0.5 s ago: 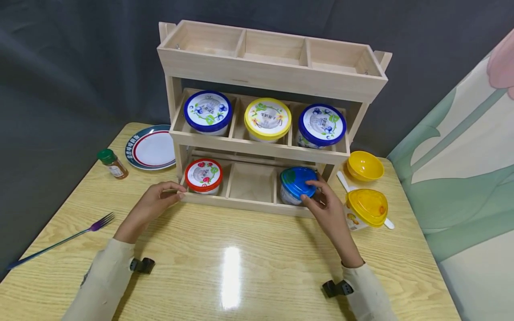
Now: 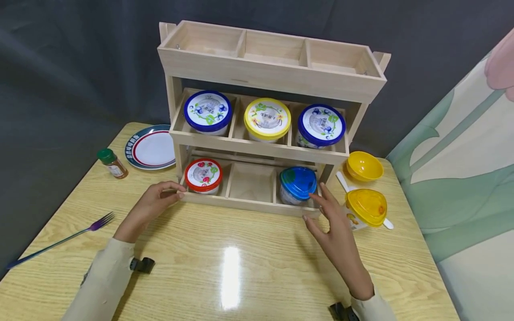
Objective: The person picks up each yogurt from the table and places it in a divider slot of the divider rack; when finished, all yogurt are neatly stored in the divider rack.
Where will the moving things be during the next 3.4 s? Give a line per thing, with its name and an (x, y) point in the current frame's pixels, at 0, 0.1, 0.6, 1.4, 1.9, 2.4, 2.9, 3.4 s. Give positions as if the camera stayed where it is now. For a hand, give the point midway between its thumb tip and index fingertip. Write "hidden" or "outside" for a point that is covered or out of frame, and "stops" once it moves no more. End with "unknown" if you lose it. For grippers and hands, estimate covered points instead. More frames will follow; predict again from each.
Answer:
yogurt cup with yellow triangular lid: (365, 210) (365, 210) (365, 210) (362, 209) (359, 208) (307, 212) (273, 185) (257, 179)
right hand: (314, 206) (318, 212) (380, 214) (374, 213) (369, 218) (319, 227) (287, 197) (270, 187)

